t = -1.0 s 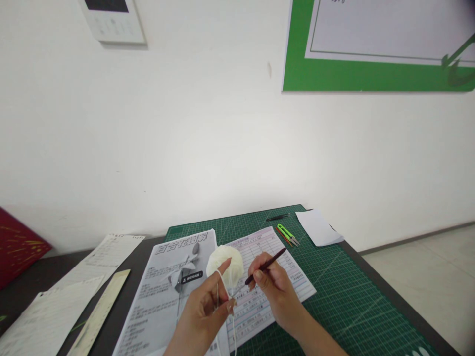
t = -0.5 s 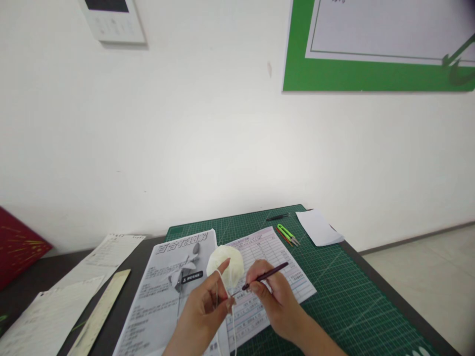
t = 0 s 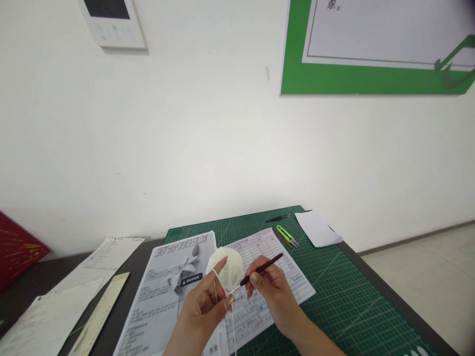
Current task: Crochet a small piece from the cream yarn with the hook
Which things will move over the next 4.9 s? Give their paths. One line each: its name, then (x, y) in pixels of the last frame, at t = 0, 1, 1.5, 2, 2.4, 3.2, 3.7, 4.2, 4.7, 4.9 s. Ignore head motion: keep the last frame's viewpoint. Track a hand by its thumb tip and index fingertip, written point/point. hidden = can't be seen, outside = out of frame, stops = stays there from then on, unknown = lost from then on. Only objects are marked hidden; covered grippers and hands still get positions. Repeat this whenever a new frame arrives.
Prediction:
dark red crochet hook: (258, 272) (246, 304) (245, 299) (238, 303) (248, 302) (246, 296) (263, 275) (265, 268) (264, 267) (259, 268)
small crocheted piece of cream yarn: (229, 297) (225, 293) (224, 288) (224, 291) (224, 291) (228, 287) (228, 289) (230, 293) stops
left hand: (232, 295)/(224, 260) (224, 290)/(218, 256) (224, 289)/(216, 257) (223, 291)/(215, 257) (225, 285)/(206, 253) (226, 284)/(212, 255) (227, 286)/(221, 258) (230, 292)/(227, 262) (231, 290)/(228, 263) (234, 288)/(227, 261)
right hand: (251, 275)/(250, 277) (242, 317)/(235, 307) (242, 315)/(232, 304) (244, 323)/(232, 312) (241, 309)/(232, 305) (241, 307)/(232, 300) (256, 280)/(249, 279) (260, 269)/(254, 273) (260, 263)/(256, 270) (254, 265)/(251, 272)

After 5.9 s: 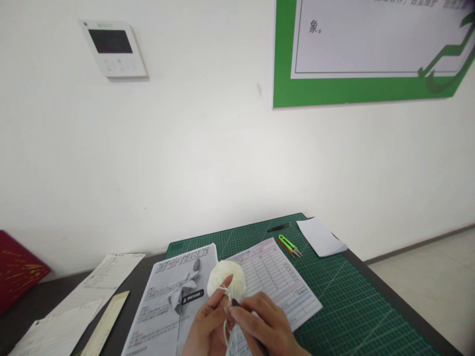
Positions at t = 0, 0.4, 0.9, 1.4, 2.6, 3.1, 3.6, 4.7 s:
dark red crochet hook: (243, 317) (255, 300) (262, 286) (262, 286) (263, 290) (255, 289) (255, 287) (252, 290)
small crocheted piece of cream yarn: (228, 301) (229, 308) (224, 311) (225, 315) (224, 324) (235, 315) (238, 315) (239, 318)
left hand: (231, 303)/(229, 279) (231, 314)/(232, 280) (226, 317)/(232, 281) (226, 321)/(233, 283) (223, 333)/(235, 294) (242, 318)/(235, 282) (243, 316)/(238, 281) (244, 321)/(239, 278)
right hand: (244, 328)/(231, 314) (246, 306)/(242, 300) (256, 290)/(252, 289) (257, 287)/(255, 286) (261, 289)/(257, 289) (251, 285)/(246, 291) (252, 282)/(247, 288) (249, 281)/(246, 294)

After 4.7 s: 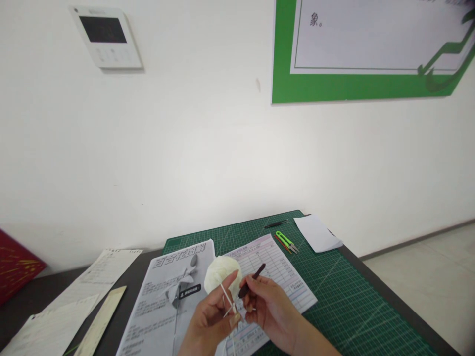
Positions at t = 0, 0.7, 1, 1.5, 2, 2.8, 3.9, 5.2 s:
dark red crochet hook: (248, 285) (252, 282) (257, 279) (261, 277) (263, 279) (254, 309) (264, 284) (249, 309)
small crocheted piece of cream yarn: (235, 312) (237, 318) (236, 318) (237, 320) (237, 320) (226, 306) (227, 305) (222, 303)
left hand: (240, 315)/(235, 273) (239, 322)/(237, 280) (239, 326)/(238, 282) (240, 325)/(239, 281) (240, 325)/(239, 282) (228, 307)/(229, 274) (229, 303)/(228, 273) (226, 309)/(227, 279)
right hand: (246, 276)/(242, 289) (250, 274)/(248, 287) (255, 271)/(253, 285) (257, 271)/(256, 286) (259, 277)/(257, 291) (244, 315)/(236, 313) (260, 285)/(253, 291) (244, 314)/(234, 306)

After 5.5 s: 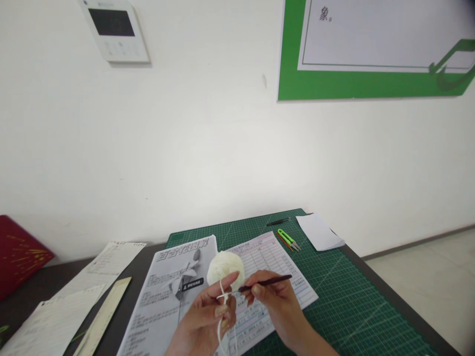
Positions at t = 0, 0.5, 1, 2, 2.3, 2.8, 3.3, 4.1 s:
dark red crochet hook: (257, 285) (263, 279) (265, 281) (254, 283) (253, 282) (253, 281) (255, 276) (255, 310)
small crocheted piece of cream yarn: (225, 302) (224, 305) (224, 310) (233, 306) (235, 307) (236, 307) (235, 300) (232, 298)
left hand: (227, 312)/(236, 278) (225, 315)/(235, 281) (222, 321)/(234, 290) (235, 309)/(238, 277) (239, 310)/(240, 278) (242, 312)/(242, 277) (240, 301)/(236, 270) (233, 300)/(233, 274)
right hand: (252, 290)/(248, 286) (258, 283)/(255, 281) (263, 283)/(258, 283) (250, 277)/(245, 285) (250, 278)/(245, 280) (252, 274)/(247, 281) (253, 270)/(248, 276) (248, 313)/(237, 301)

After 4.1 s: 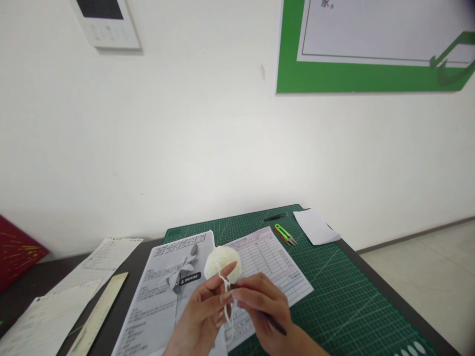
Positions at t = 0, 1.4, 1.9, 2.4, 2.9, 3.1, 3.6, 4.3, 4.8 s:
dark red crochet hook: (251, 303) (259, 274) (259, 275) (261, 277) (261, 279) (262, 280) (259, 290) (239, 302) (266, 285)
small crocheted piece of cream yarn: (228, 292) (229, 316) (230, 317) (229, 318) (228, 319) (227, 319) (226, 310) (229, 293) (226, 291)
left hand: (229, 293)/(229, 269) (227, 326)/(238, 286) (228, 326)/(239, 287) (227, 329)/(239, 290) (228, 329)/(241, 291) (227, 328)/(241, 291) (228, 316)/(237, 282) (227, 291)/(221, 262) (228, 290)/(227, 263)
right hand: (243, 306)/(232, 295) (257, 270)/(253, 279) (257, 271)/(254, 281) (258, 275)/(254, 282) (258, 277)/(254, 284) (258, 280)/(254, 287) (254, 297)/(246, 299) (245, 327)/(231, 309) (258, 288)/(250, 286)

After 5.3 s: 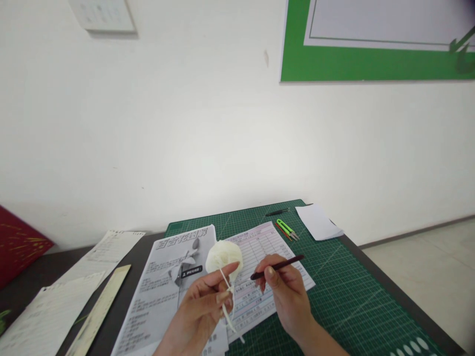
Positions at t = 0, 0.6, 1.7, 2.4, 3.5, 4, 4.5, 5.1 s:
dark red crochet hook: (270, 270) (255, 269) (255, 274) (263, 266) (264, 280) (264, 282) (266, 290) (263, 278)
small crocheted piece of cream yarn: (229, 291) (234, 286) (228, 284) (225, 289) (221, 295) (221, 296) (219, 296) (221, 302)
left hand: (228, 294)/(233, 264) (236, 286)/(232, 259) (227, 288)/(233, 265) (226, 298)/(235, 275) (230, 293)/(230, 299) (230, 304)/(223, 314) (227, 306)/(224, 311) (228, 310)/(223, 316)
right hand: (267, 267)/(260, 274) (250, 265)/(244, 267) (250, 275)/(246, 270) (257, 267)/(253, 267) (255, 285)/(250, 286) (255, 288)/(250, 288) (253, 295)/(248, 296) (257, 283)/(251, 283)

